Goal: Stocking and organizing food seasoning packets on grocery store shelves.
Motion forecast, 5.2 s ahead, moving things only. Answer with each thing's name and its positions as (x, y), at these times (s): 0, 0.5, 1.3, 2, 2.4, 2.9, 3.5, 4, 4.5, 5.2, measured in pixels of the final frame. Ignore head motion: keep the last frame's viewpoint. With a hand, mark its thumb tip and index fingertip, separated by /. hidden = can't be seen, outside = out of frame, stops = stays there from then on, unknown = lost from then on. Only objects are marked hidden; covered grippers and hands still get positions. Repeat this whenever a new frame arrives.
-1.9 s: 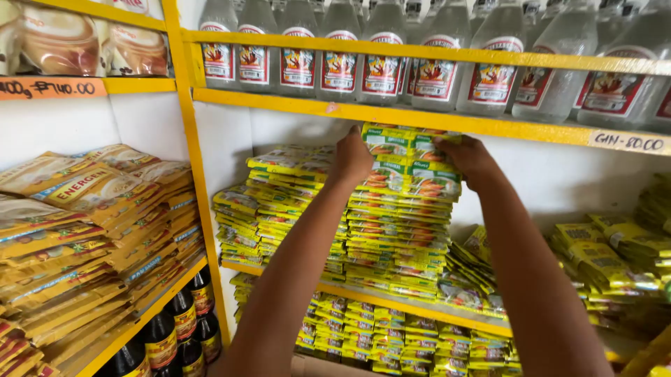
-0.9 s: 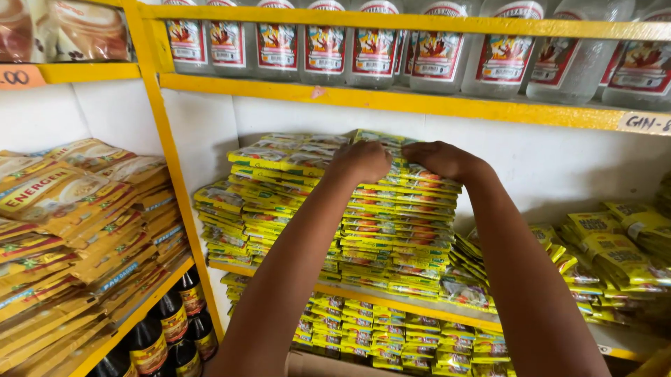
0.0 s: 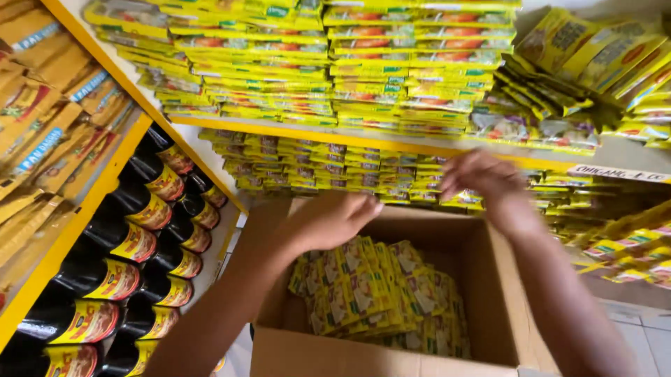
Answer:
yellow-purple seasoning packet bundle: (351, 283) (350, 289) (351, 285) (364, 269) (364, 264) (358, 263) (371, 252) (361, 249) (305, 185) outside
left hand: (379, 207)/(365, 215) (336, 279)/(328, 276) (344, 271)/(333, 269) (342, 263)/(334, 252) (331, 251)/(334, 253) (324, 236)/(317, 237) (352, 254)/(340, 236) (348, 254)/(340, 235) (249, 220)/(244, 197) outside
right hand: (465, 172)/(459, 175) (372, 273)/(372, 276) (364, 278)/(366, 246) (391, 264)/(394, 242) (388, 247)/(405, 231) (390, 248)/(393, 248) (387, 258)/(393, 207) (390, 253)/(376, 226) (363, 149)/(359, 129) outside

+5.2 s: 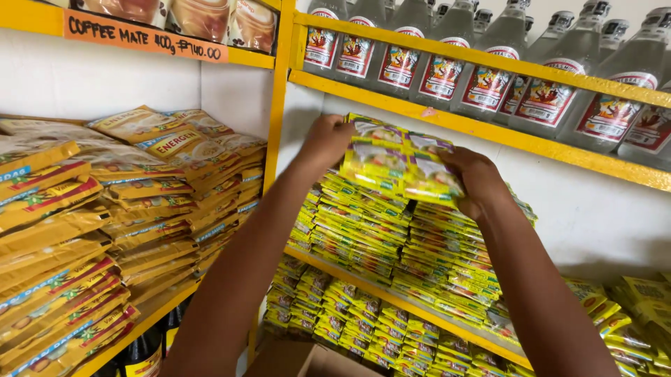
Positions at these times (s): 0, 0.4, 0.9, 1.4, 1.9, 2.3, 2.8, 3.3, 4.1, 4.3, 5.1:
yellow-purple seasoning packet bundle: (401, 160) (390, 157) (388, 144) (395, 149) (403, 140) (399, 137) (392, 145) (386, 154) (383, 148) (382, 154) (382, 154)
left hand: (351, 122)/(351, 126) (344, 116)/(330, 118) (350, 175)/(365, 120) (371, 175)/(378, 127) (382, 139)/(390, 126) (371, 134)/(387, 117) (377, 142)/(390, 134) (382, 165)/(387, 147) (363, 160)/(365, 150) (367, 166)/(367, 128) (350, 202)/(357, 192)
right hand: (443, 150)/(432, 148) (446, 148)/(449, 132) (422, 143)/(424, 125) (431, 135)/(431, 129) (448, 151)/(441, 146) (392, 162)/(386, 155) (405, 159)/(414, 160) (421, 166)/(415, 139) (404, 178)/(399, 157) (394, 181)/(404, 144) (406, 223)/(400, 210)

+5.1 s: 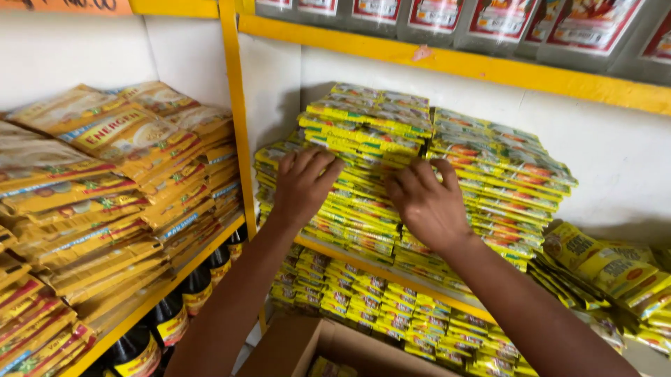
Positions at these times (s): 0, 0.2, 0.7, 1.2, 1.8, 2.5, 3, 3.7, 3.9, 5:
yellow-purple seasoning packet bundle: hidden hidden outside outside outside outside outside outside (544, 353) (521, 145)
left hand: (332, 173)/(338, 161) (338, 174)/(340, 158) (376, 356)/(362, 358) outside outside outside outside outside outside/(495, 366) (465, 142)/(493, 125)
right hand: (397, 195)/(389, 179) (397, 194)/(388, 178) (401, 345)/(399, 332) outside outside outside outside outside unknown

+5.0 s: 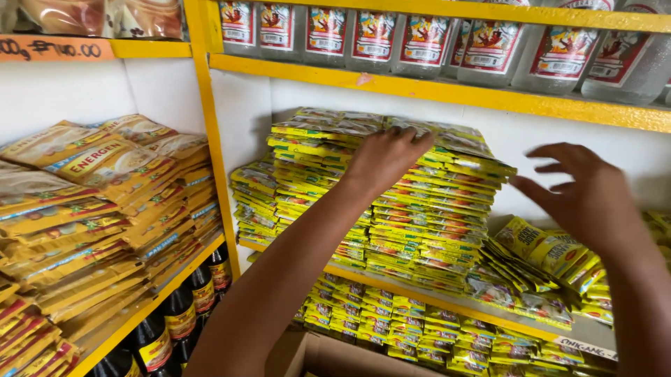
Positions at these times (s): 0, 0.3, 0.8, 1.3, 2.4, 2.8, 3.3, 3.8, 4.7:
left hand: (407, 149)/(426, 132) (402, 169)/(427, 147) (399, 156)/(403, 154) (421, 245)/(419, 223) outside outside outside outside outside
right hand: (511, 188)/(522, 162) (479, 186)/(475, 157) (474, 171)/(467, 156) (486, 237)/(489, 218) outside outside outside outside outside

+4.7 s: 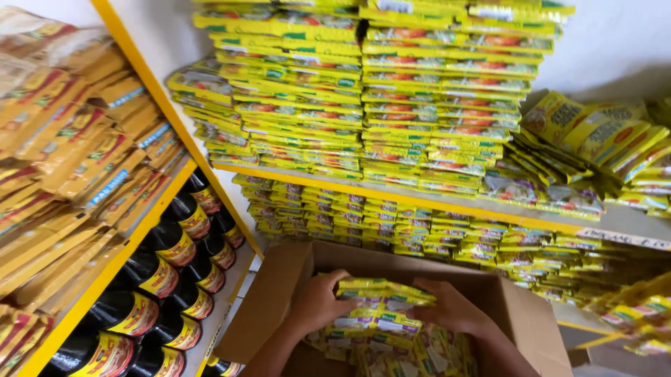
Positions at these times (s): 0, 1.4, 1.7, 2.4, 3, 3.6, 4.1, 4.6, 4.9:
yellow-purple seasoning packet bundle: (380, 309) outside outside (277, 10) outside outside outside stops
left hand: (359, 304)/(350, 280) (146, 11)/outside (168, 19)/outside (190, 41)/outside outside (232, 3)/outside (335, 36)/outside unknown
right hand: (410, 315)/(412, 284) (353, 14)/outside (364, 23)/outside (350, 53)/outside (304, 28)/outside outside (459, 27)/outside (473, 101)/(469, 78) (431, 259)/(425, 249)

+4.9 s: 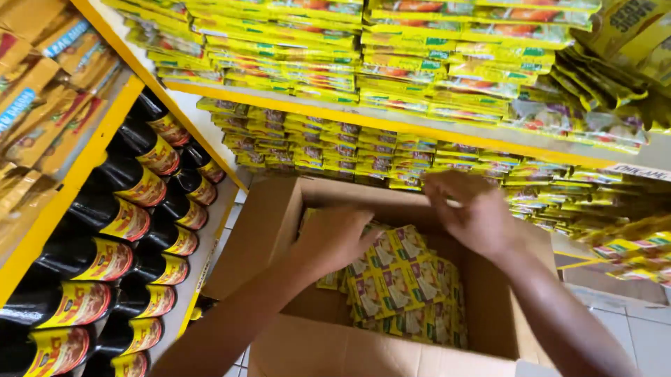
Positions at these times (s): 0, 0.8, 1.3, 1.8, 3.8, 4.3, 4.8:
yellow-purple seasoning packet bundle: (394, 272) (398, 264) (400, 253) (391, 244) (377, 204) (431, 186) hidden
left hand: (380, 235)/(364, 228) (362, 272)/(356, 276) (362, 258)/(360, 255) (354, 240)/(353, 233) (339, 212)/(342, 189) (336, 165)/(320, 140) unknown
right hand: (433, 193)/(427, 181) (417, 250)/(427, 245) (422, 233)/(424, 228) (431, 215)/(426, 208) unknown

